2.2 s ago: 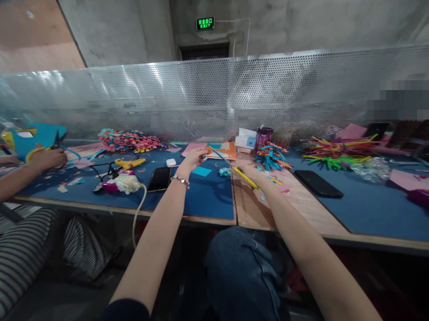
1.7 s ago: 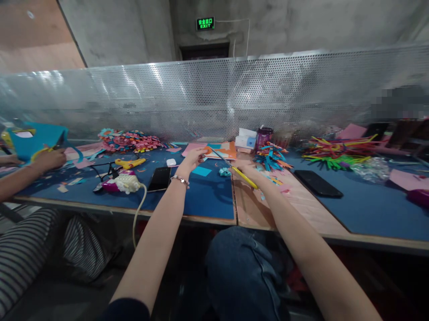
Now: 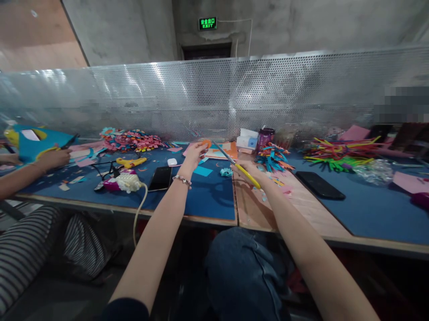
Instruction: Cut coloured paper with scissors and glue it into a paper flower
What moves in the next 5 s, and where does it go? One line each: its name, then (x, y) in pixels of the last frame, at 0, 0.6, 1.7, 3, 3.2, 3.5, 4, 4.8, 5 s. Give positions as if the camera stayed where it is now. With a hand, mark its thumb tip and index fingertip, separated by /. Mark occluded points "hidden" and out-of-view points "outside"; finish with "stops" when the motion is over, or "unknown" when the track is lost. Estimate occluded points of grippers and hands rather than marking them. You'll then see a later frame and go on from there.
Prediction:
small orange paper piece: (206, 144) (213, 147) stops
left hand: (208, 145)/(207, 145) (214, 148)/(213, 148) (216, 150)/(215, 150) stops

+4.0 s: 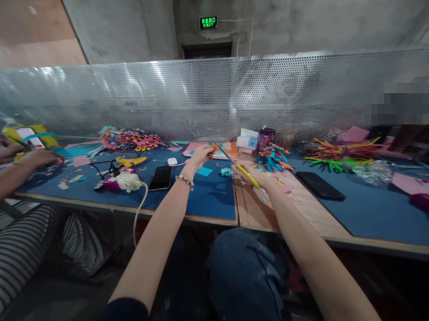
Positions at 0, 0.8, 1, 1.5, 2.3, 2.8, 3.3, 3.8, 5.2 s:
yellow-handled scissors: (238, 166) (238, 166) (239, 167) (239, 166) (239, 167) (238, 167) (238, 167) (264, 156) (238, 170)
small orange paper piece: (214, 148) (215, 148) (215, 148) (214, 148) (214, 149) (213, 150) (211, 150) (208, 154) (206, 142)
light blue paper flower: (227, 172) (227, 172) (227, 172) (227, 172) (227, 172) (227, 172) (227, 172) (227, 172) (215, 141)
left hand: (215, 149)/(215, 151) (216, 149)/(215, 150) (216, 149)/(215, 151) (216, 149)/(216, 150) (216, 148)/(216, 149) (215, 148)/(215, 149) (214, 147)/(214, 149) (212, 151)/(212, 151) (204, 140)/(207, 139)
right hand: (231, 169)/(238, 175) (231, 168)/(240, 175) (231, 167)/(240, 175) (231, 168)/(242, 175) (230, 167)/(242, 175) (232, 168)/(241, 176) (232, 166)/(239, 174) (255, 149)/(255, 153) (238, 170)/(244, 169)

